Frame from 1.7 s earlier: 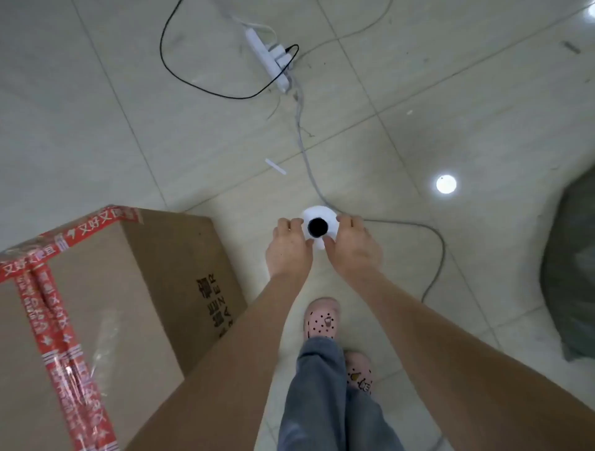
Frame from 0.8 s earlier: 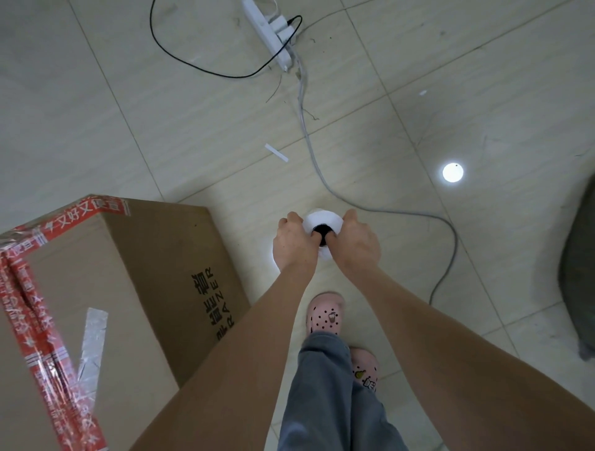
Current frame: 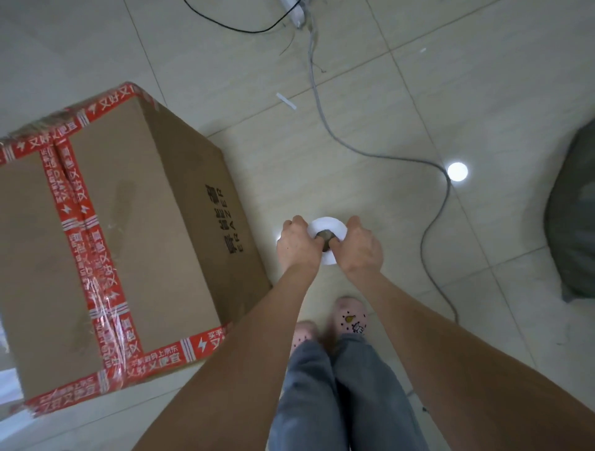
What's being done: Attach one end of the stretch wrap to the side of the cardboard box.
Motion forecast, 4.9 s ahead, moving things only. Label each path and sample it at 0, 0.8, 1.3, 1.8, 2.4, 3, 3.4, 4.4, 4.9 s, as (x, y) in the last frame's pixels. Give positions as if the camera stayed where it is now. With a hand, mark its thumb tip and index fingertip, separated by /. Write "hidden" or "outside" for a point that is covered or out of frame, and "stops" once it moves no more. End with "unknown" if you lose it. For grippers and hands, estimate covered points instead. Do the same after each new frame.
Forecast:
white roll of stretch wrap: (326, 239) (359, 302) (361, 305) (361, 304) (358, 295) (352, 320) (349, 316) (352, 310) (353, 305)
left hand: (312, 239)/(305, 231) (350, 310)/(344, 298) (363, 325)/(350, 302) (341, 313)/(345, 312) (356, 319)/(352, 301) (326, 309)/(329, 312) (307, 307)/(315, 307) (288, 307)/(294, 312) (303, 317)/(304, 320)
right hand: (339, 239)/(350, 232) (372, 317)/(385, 314) (374, 330)/(380, 321) (387, 326)/(380, 311) (360, 314)/(376, 304) (353, 327)/(388, 317) (360, 327)/(362, 309) (360, 323)/(366, 307) (345, 304)/(378, 289)

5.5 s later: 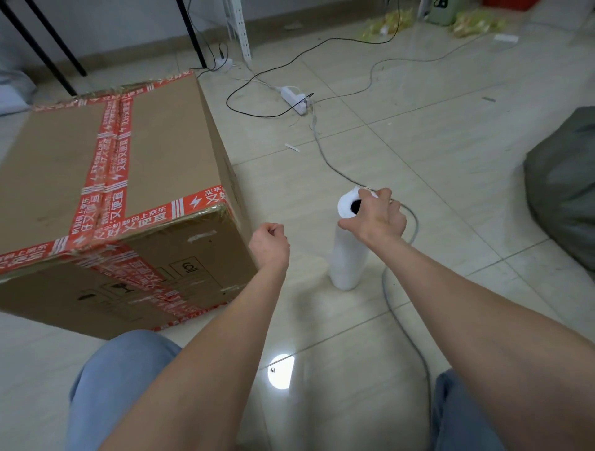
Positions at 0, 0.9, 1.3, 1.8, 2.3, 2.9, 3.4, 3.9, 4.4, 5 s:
white roll of stretch wrap: (352, 243) (346, 252) (343, 261) (341, 262) (335, 262) (345, 260) (345, 260) (339, 268) (328, 269) (314, 272)
left hand: (275, 226)/(282, 228) (282, 240)/(286, 248) (271, 237)/(275, 245) (282, 244)/(285, 255) (277, 249)/(272, 251) (265, 266)/(258, 274) (251, 276)/(260, 274) (248, 267)/(256, 267) (221, 273)/(231, 267) (186, 277)/(196, 272)
right hand: (344, 222)/(361, 198) (331, 226)/(348, 197) (331, 239)/(349, 205) (334, 243)/(348, 207) (337, 252)/(344, 214) (304, 299)/(310, 286) (275, 345)/(272, 342) (321, 245)/(355, 211) (317, 255)/(335, 216) (301, 250)/(320, 220)

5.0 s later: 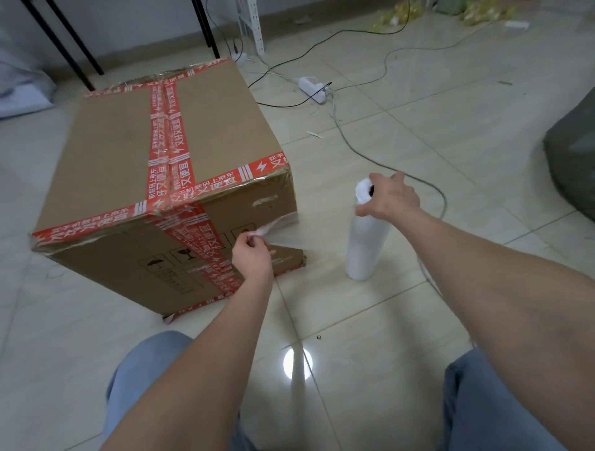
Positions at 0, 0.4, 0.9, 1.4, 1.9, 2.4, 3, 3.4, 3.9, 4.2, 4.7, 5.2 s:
left hand: (250, 240)/(258, 236) (247, 232)/(255, 231) (255, 224)/(257, 229) (240, 224)/(244, 222) (229, 227)/(232, 222) (216, 228)/(221, 226) (214, 216)/(216, 218) (289, 232)/(298, 212) (268, 224)/(295, 210) (269, 227)/(297, 213) (274, 248)/(276, 245) (300, 269)/(301, 261)
right hand: (358, 212)/(373, 185) (342, 217)/(354, 176) (314, 200)/(311, 201) (360, 216)/(378, 185) (374, 216)/(376, 184) (318, 231)/(322, 190) (311, 173)/(320, 174) (308, 167)/(317, 165) (304, 182)/(302, 171) (307, 240)/(307, 229) (307, 257)/(311, 249) (306, 241)/(304, 242)

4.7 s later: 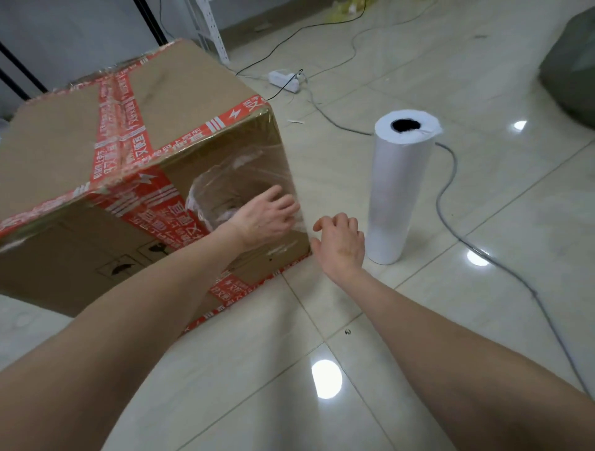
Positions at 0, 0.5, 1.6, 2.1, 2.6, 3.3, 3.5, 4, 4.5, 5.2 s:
left hand: (272, 228)/(274, 225) (309, 241)/(309, 233) (238, 277)/(241, 277) unknown
right hand: (314, 231)/(317, 222) (310, 213)/(308, 216) (239, 236)/(278, 218) (174, 193)/(189, 196) (192, 170)/(208, 179) (311, 258)/(318, 238) (314, 260)/(319, 244) (311, 252)/(315, 236) (320, 244)/(323, 227) (330, 198)/(325, 175)

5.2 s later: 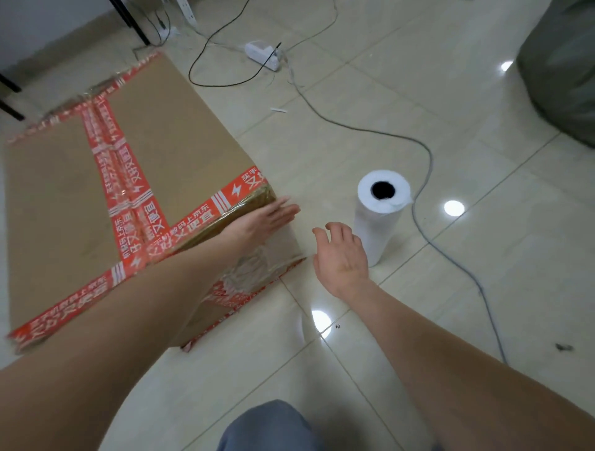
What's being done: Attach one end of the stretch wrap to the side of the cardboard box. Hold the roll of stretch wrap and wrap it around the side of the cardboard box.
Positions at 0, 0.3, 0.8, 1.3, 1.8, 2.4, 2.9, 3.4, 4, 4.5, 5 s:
white roll of stretch wrap: (377, 217) (377, 217) (377, 217) (378, 217) (373, 233) (374, 233) (320, 180) (308, 181) (310, 168) (306, 160) (289, 147)
left hand: (269, 240)/(297, 210) (258, 241)/(294, 216) (279, 236)/(299, 215) (354, 194)/(363, 182) (365, 181)/(363, 170) (361, 166)/(357, 164) (299, 123)/(295, 123) (285, 126)/(272, 125) (282, 112)/(279, 118) (280, 104)/(276, 109) (271, 92)/(263, 105)
right hand: (322, 249)/(317, 225) (326, 239)/(320, 216) (327, 244)/(330, 214) (398, 196)/(394, 172) (401, 182)/(400, 170) (380, 167)/(385, 162) (316, 114)/(315, 114) (303, 124)/(314, 125) (296, 109)/(313, 109) (296, 95)/(297, 99) (277, 94)/(289, 99)

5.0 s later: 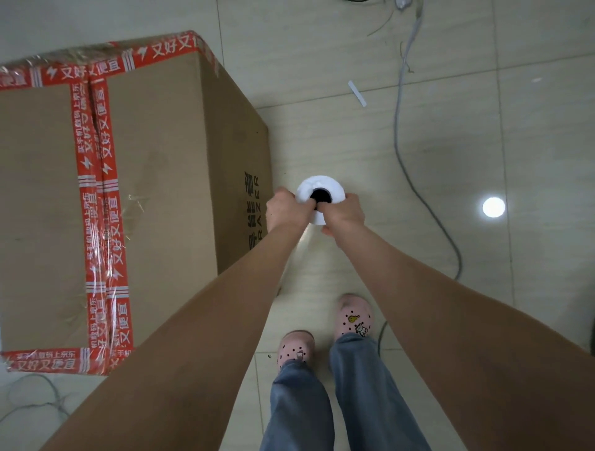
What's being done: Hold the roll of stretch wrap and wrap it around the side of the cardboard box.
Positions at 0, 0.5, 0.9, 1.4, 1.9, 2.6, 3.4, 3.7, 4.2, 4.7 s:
white roll of stretch wrap: (321, 199) (318, 183) (309, 150) (310, 148) (292, 97) (293, 87) (286, 57) (268, 27) (257, 31) (229, 7)
left hand: (312, 199)/(296, 200) (303, 168)/(312, 155) (298, 144)/(286, 141) (296, 135)/(309, 109) (284, 96)/(270, 104) (280, 76)/(275, 66) (271, 38)/(270, 34) (255, 20)/(241, 24) (240, 16)/(242, 5) outside
right hand: (317, 204)/(336, 198) (324, 186)/(320, 177) (323, 139)/(319, 120) (304, 151)/(320, 146) (310, 84)/(312, 67) (303, 77)/(306, 66) (292, 34)/(289, 32) (280, 15)/(286, 5) (258, 21)/(268, 18) outside

